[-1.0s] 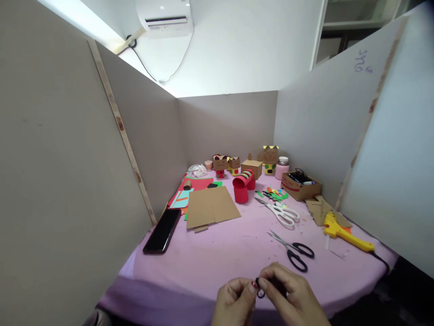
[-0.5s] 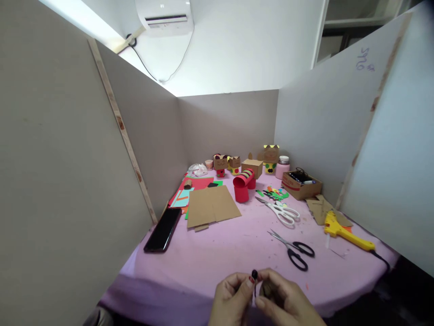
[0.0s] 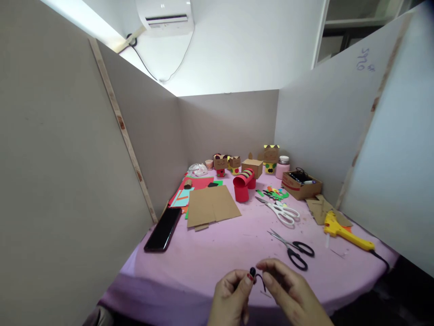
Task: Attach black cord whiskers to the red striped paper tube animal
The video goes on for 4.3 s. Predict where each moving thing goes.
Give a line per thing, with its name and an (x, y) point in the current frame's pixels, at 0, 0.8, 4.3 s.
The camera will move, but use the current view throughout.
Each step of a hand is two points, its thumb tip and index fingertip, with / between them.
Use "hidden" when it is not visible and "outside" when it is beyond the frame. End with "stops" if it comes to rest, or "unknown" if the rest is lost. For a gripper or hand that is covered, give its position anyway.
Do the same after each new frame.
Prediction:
black cord: (255, 274) (255, 278) (244, 282)
left hand: (252, 274)/(254, 286) (254, 277)/(257, 287) (245, 281)/(243, 288)
right hand: (259, 277)/(255, 278) (254, 298)/(246, 266) (253, 294)/(244, 301)

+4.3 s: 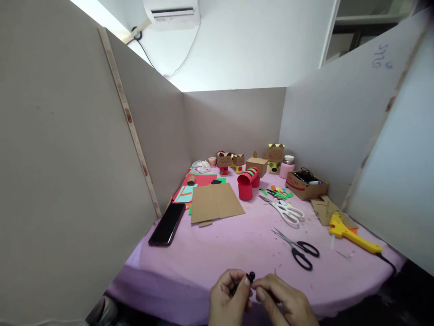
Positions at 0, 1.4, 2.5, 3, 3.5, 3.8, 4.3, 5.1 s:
black cord: (251, 278) (257, 280) (259, 281) (256, 281) (256, 280) (256, 280) (255, 281) (259, 291)
left hand: (252, 277)/(249, 284) (261, 281)/(255, 286) (260, 285)/(256, 291) (260, 280)/(255, 285) (260, 283)/(255, 284) (260, 284)/(257, 285) (258, 279)/(257, 285) (258, 293)/(260, 295)
right hand: (260, 290)/(251, 297) (259, 277)/(259, 289) (260, 275)/(260, 285) (262, 284)/(259, 292) (262, 286)/(258, 290) (262, 283)/(258, 288) (262, 283)/(255, 285) (260, 286)/(264, 298)

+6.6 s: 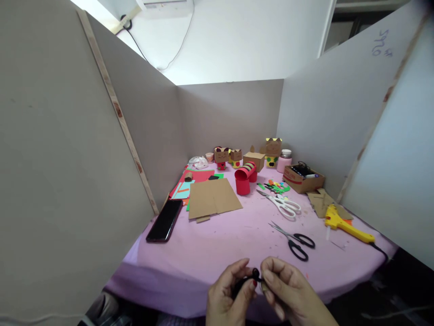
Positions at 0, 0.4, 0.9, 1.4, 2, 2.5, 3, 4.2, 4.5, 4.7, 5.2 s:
black cord: (256, 275) (255, 275) (254, 273) (254, 275) (247, 272) (253, 274) (257, 280) (244, 270) stops
left hand: (255, 282)/(248, 263) (254, 281)/(257, 279) (257, 277)/(256, 276) (255, 278)/(255, 281) (251, 272)/(248, 273) (256, 275)/(255, 280) (263, 282)/(261, 285) (248, 267)/(245, 270) (248, 270)/(244, 272) (246, 270)/(243, 272) (238, 272)/(237, 270)
right hand: (261, 270)/(263, 281) (262, 273)/(263, 286) (260, 271)/(261, 285) (255, 271)/(257, 283) (254, 270)/(255, 284) (254, 273)/(254, 279) (257, 268)/(262, 286) (255, 283)/(256, 298) (256, 280)/(258, 294) (260, 280)/(261, 292) (265, 274)/(269, 286)

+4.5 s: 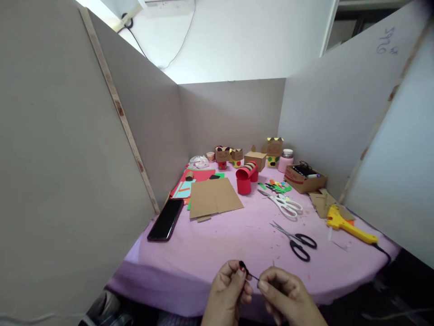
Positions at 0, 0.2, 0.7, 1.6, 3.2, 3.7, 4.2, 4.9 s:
black cord: (246, 271) (247, 271) (246, 272) (252, 280) (268, 285) (261, 293) (267, 285) (268, 285)
left hand: (250, 269)/(246, 271) (248, 269)/(244, 271) (240, 272)/(239, 269) (255, 279)/(251, 284) unknown
right hand: (258, 280)/(260, 294) (262, 280)/(263, 292) (267, 274)/(271, 286) (271, 261)/(273, 269) (268, 267)/(269, 281) (266, 287)/(263, 300) (267, 279)/(266, 289) (269, 278)/(268, 288)

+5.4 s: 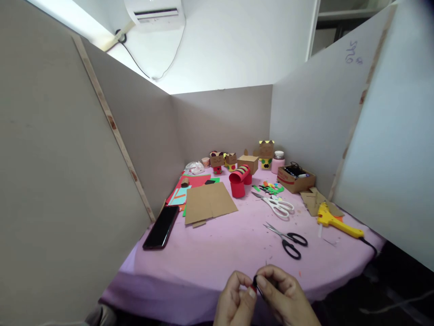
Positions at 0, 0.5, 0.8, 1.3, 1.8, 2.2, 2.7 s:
black cord: (255, 283) (254, 280) (254, 280) (259, 288) (257, 292) stops
left hand: (253, 286)/(252, 293) (251, 286)/(249, 292) (252, 286)/(250, 293) (256, 291)/(252, 303) (258, 293)/(255, 308) (254, 291)/(253, 306) (254, 290)/(254, 304)
right hand: (256, 276)/(256, 285) (256, 281)/(249, 282) (255, 284)/(249, 282) (255, 296)/(251, 295) (256, 285)/(260, 296) (258, 280)/(255, 288) (258, 284)/(261, 296)

